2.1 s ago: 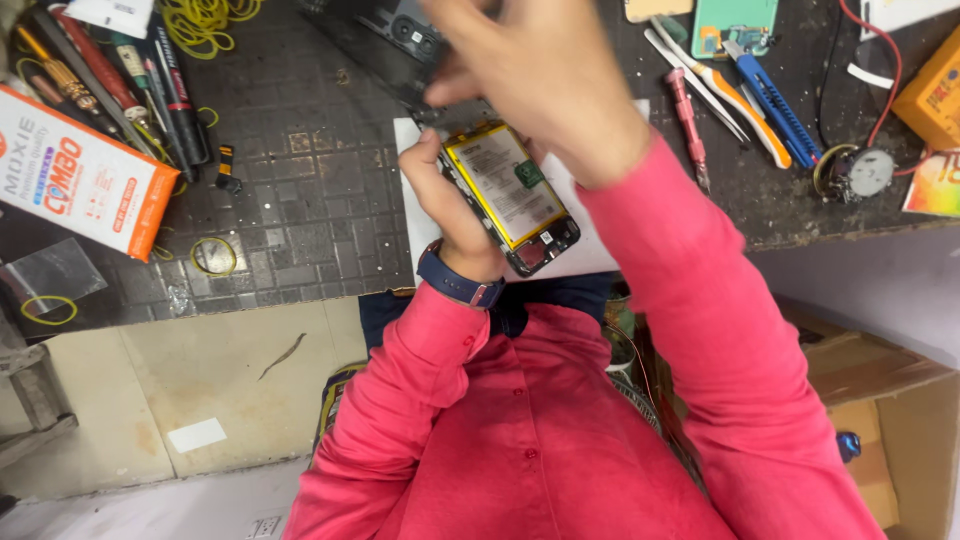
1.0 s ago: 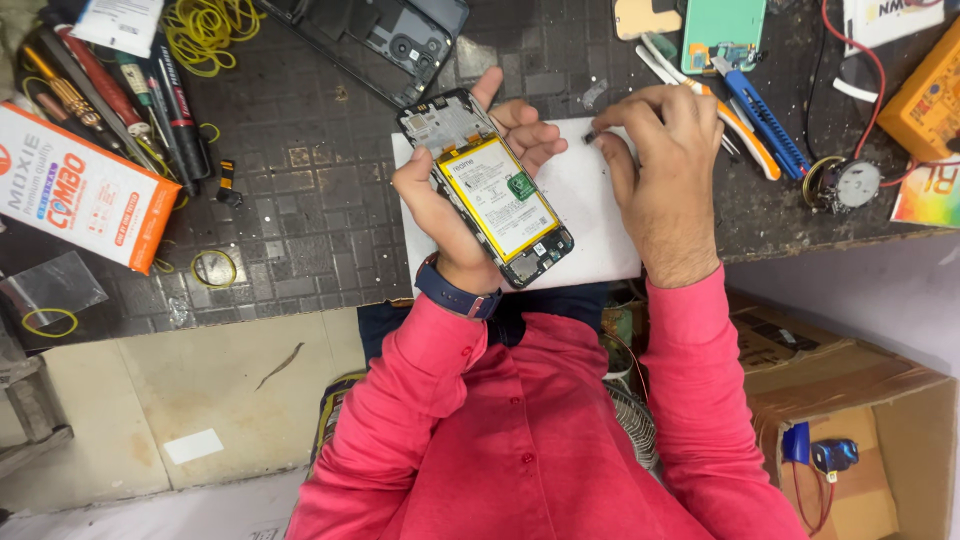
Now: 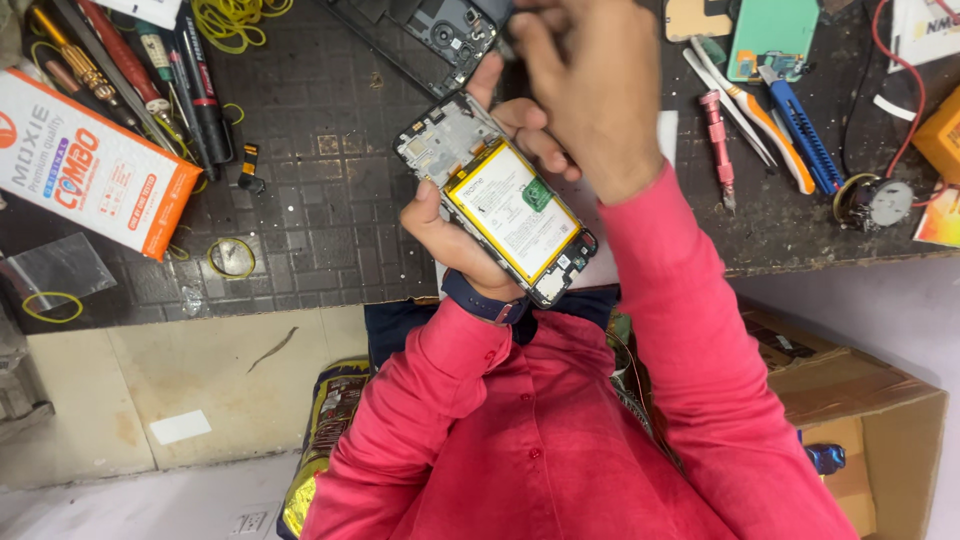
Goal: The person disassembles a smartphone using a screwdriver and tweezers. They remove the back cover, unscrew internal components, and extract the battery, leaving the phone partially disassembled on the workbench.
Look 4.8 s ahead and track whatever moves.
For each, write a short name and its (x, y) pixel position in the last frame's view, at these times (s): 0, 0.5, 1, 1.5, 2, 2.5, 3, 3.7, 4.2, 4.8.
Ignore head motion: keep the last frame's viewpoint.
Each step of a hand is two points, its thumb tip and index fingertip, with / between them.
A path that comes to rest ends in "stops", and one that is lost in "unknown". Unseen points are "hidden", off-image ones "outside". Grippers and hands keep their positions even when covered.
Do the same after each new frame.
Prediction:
opened smartphone chassis: (497, 199) (526, 196) (591, 199) (596, 216) (593, 224) (589, 244) (590, 220) (585, 217) (586, 214) (578, 213)
yellow-edged phone battery: (513, 210) (538, 217) (608, 220) (616, 229) (608, 231) (603, 245) (605, 218) (604, 214) (599, 212) (591, 213)
white foam pad: (555, 207) (555, 207) (555, 207) (507, 210) (558, 239) (562, 207) stops
left hand: (419, 182)/(492, 68) (462, 183)/(539, 73) (537, 223)/(527, 90) (484, 209)/(427, 156) (484, 217)/(466, 154) (461, 250)/(431, 220) (524, 226)/(506, 178) (593, 262)/(576, 163) stops
right hand: (528, 23)/(528, 2) (565, 284)/(596, 214) (651, 243)/(655, 207) (664, 224)/(657, 204) (653, 220)/(642, 203) (641, 227)/(631, 209) (616, 214)/(618, 176) (619, 185)/(625, 173) stops

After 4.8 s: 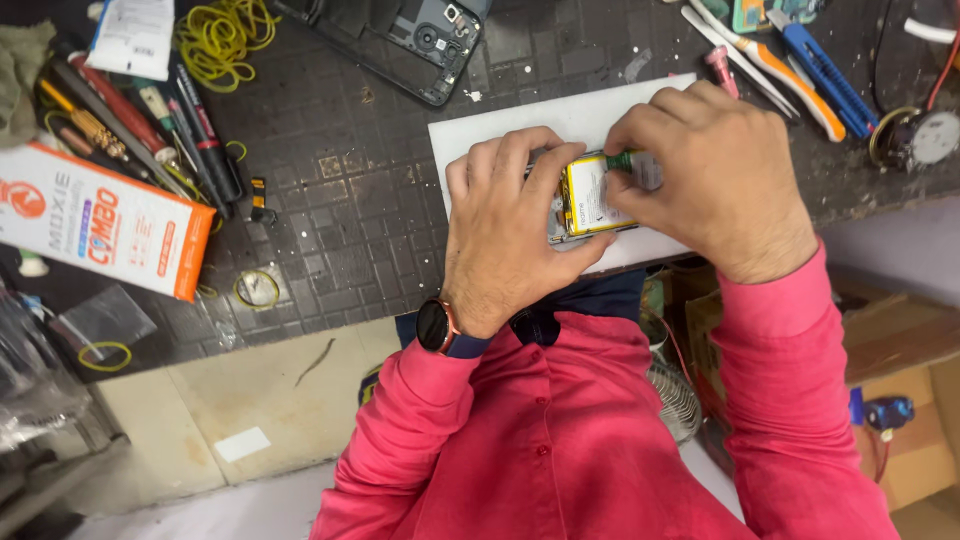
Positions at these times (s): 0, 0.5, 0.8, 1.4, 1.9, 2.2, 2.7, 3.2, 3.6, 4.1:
opened smartphone chassis: (588, 195) (598, 181) (595, 188) (597, 197) (595, 193) (591, 197) (594, 198) (595, 199) (608, 205) (618, 203)
yellow-edged phone battery: (603, 192) (613, 174) (605, 184) (612, 193) (605, 191) (604, 194) (622, 196) (615, 196) (619, 174) (682, 90)
left hand: (607, 238)/(577, 148) (607, 229)/(585, 138) (610, 233)/(590, 137) (609, 235)/(587, 150) (606, 241)/(588, 149) (610, 239)/(588, 151) (610, 240)/(587, 154) (613, 239)/(588, 150) (620, 230)/(563, 124) (619, 242)/(573, 142)
right hand: (630, 161)/(635, 143) (627, 188)/(635, 170) (631, 175)/(641, 168) (632, 192)/(637, 168) (628, 188)/(643, 175) (640, 175)/(649, 164) (639, 141)/(656, 119) (632, 160)/(649, 141) (650, 177)/(664, 154) (735, 49)/(746, 47)

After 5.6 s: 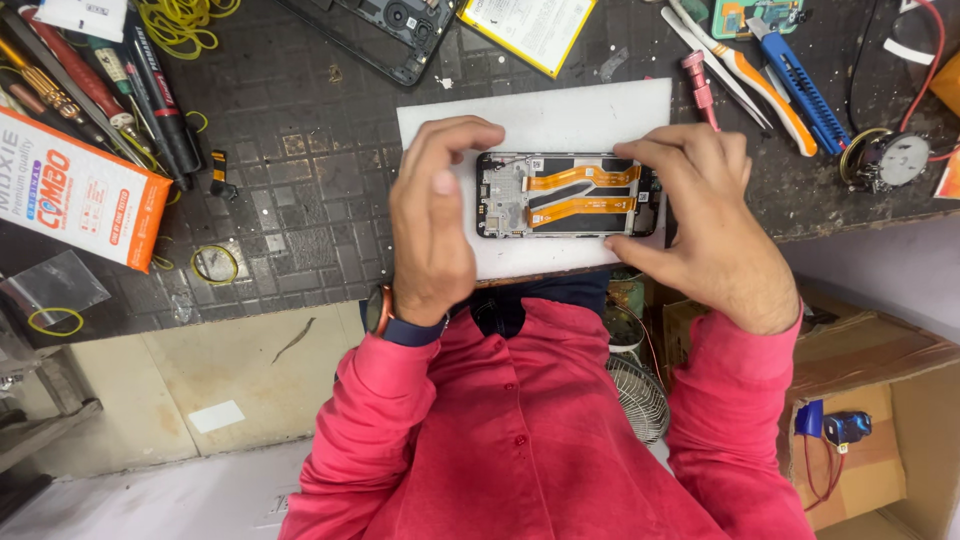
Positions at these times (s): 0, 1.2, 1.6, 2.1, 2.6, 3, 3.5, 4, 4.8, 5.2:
opened smartphone chassis: (567, 195) (539, 194) stops
orange and white toothbrush: (754, 83) (754, 83) (754, 83) (754, 83) (754, 83) (754, 83) (754, 83) (754, 83) (744, 74) (778, 80)
left hand: (439, 172)/(485, 144) (374, 154)/(437, 156) (378, 152)/(440, 155) (388, 150)/(445, 155) (394, 150)/(447, 157) (400, 148)/(448, 152) (412, 149)/(452, 153) (414, 148)/(451, 151) (448, 171)/(467, 152) (450, 164)/(464, 153)
right hand: (615, 249)/(622, 151) (610, 198)/(642, 187) (612, 193)/(635, 181) (609, 173)/(632, 165) (608, 165)/(635, 161) (605, 160)/(627, 154) (613, 136)/(632, 143) (624, 130)/(641, 135) (758, 122)/(771, 105) (752, 136)/(770, 97)

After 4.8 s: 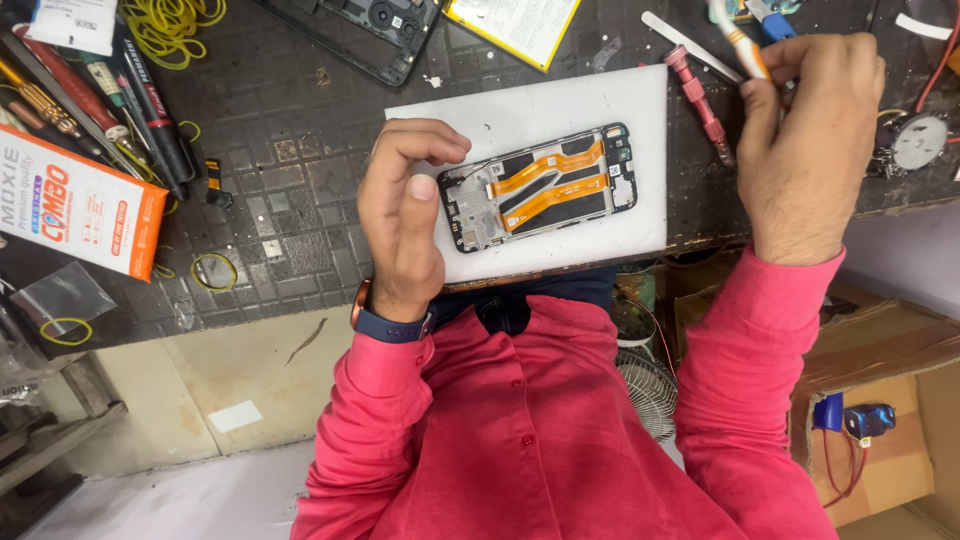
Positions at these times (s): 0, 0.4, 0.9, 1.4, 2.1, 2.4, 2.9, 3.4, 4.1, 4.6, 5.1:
pink precision screwdriver: (701, 106) (701, 106) (701, 106) (701, 106) (701, 106) (701, 106) (701, 106) (701, 106) (701, 106) (701, 106) (782, 109)
orange and white toothbrush: (750, 57) (786, 64) (758, 113) stops
small flat metal blade: hidden hidden hidden (769, 70) (765, 77) (731, 99) (654, 151) (639, 156) (724, 139) stops
left hand: (427, 178)/(451, 155) (430, 170)/(448, 156) (432, 178)/(449, 159) (432, 177)/(448, 159) (440, 178)/(452, 161) (479, 188)/(477, 170) (550, 227)/(530, 168) (558, 230)/(532, 169) (567, 237)/(548, 150) (565, 235)/(544, 154) (557, 233)/(542, 161)
right hand: (767, 108)/(780, 90) (759, 125)/(776, 82) (728, 127)/(742, 107) (811, 129)/(795, 118) (805, 123)/(810, 115) (829, 115)/(848, 99) (671, 148)/(669, 133) (654, 155)/(654, 140) (826, 124)/(827, 102) (757, 123)/(777, 105) (752, 122)/(781, 98)

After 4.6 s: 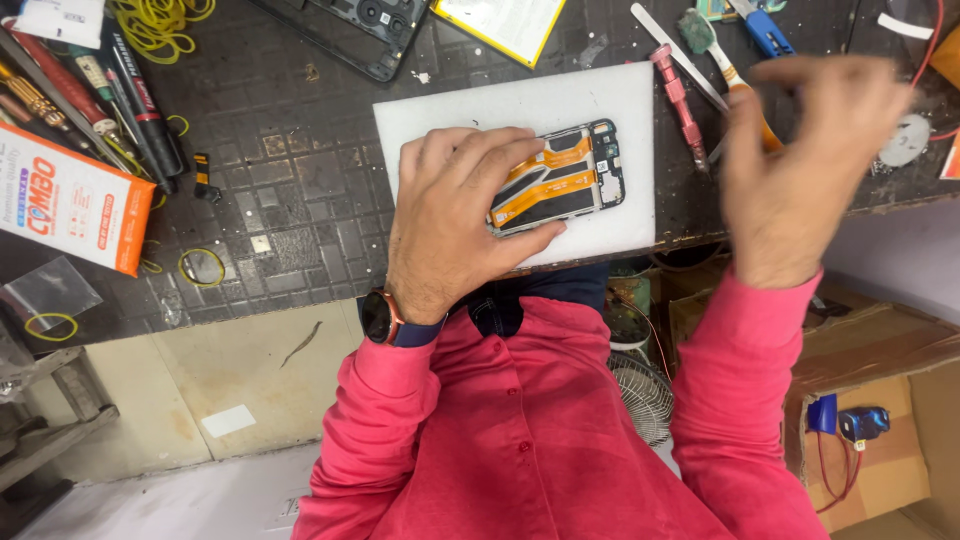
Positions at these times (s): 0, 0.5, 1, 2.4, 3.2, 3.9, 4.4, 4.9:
opened smartphone chassis: (533, 181) (530, 182) (510, 206) (514, 185) (518, 186) stops
pink precision screwdriver: (679, 106) (757, 94) (682, 229) (611, 177) (604, 194) (618, 177) (614, 177) (634, 160)
left hand: (554, 227)/(532, 145) (546, 225)/(530, 151) (536, 242)/(518, 173) (595, 116)/(584, 106) (598, 119)/(590, 106) (599, 119)/(588, 106) (599, 117)/(590, 107) (598, 112)/(581, 104)
right hand: (741, 117)/(760, 98) (736, 112)/(763, 87) (670, 167)/(804, 139) (640, 189)/(740, 191) (613, 183)/(713, 193) (622, 181)/(734, 191) (630, 184)/(754, 186) (642, 180)/(747, 185)

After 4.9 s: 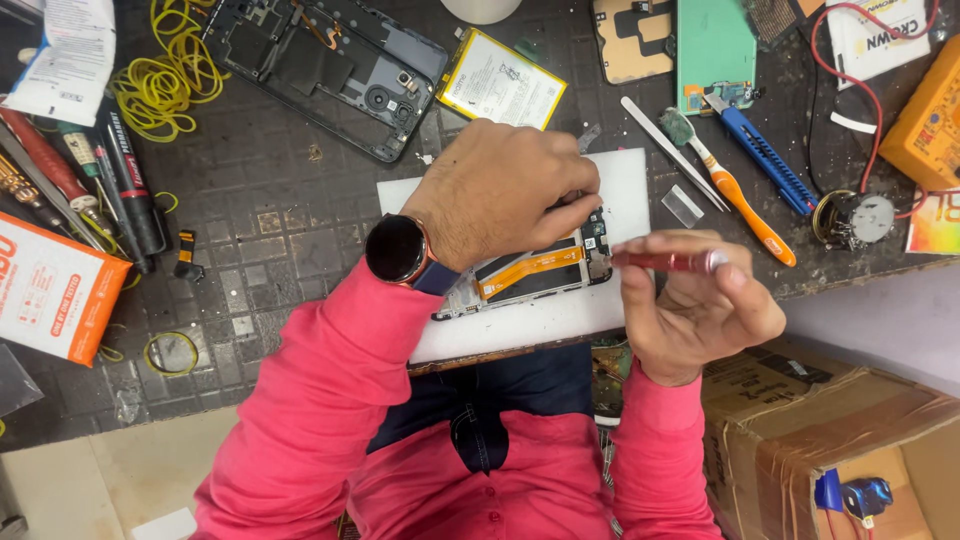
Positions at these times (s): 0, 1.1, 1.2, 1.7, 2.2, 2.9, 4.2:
opened smartphone chassis: (521, 266) (518, 251) (517, 252) (515, 249) stops
pink precision screwdriver: (666, 261) (659, 254) (660, 253) (662, 258) (669, 255) (711, 250) (445, 285)
left hand: (588, 203)/(571, 195) (586, 200)/(571, 196) (584, 198)/(570, 195) (583, 206)/(568, 198) (573, 241)/(577, 208) (586, 245)/(573, 230) (588, 182)/(565, 184)
right hand: (629, 261)/(728, 269) (619, 257)/(740, 242) (626, 255)/(731, 243) (621, 254)/(732, 249) (639, 256)/(764, 236) (690, 244)/(818, 226) (395, 301)/(436, 214)

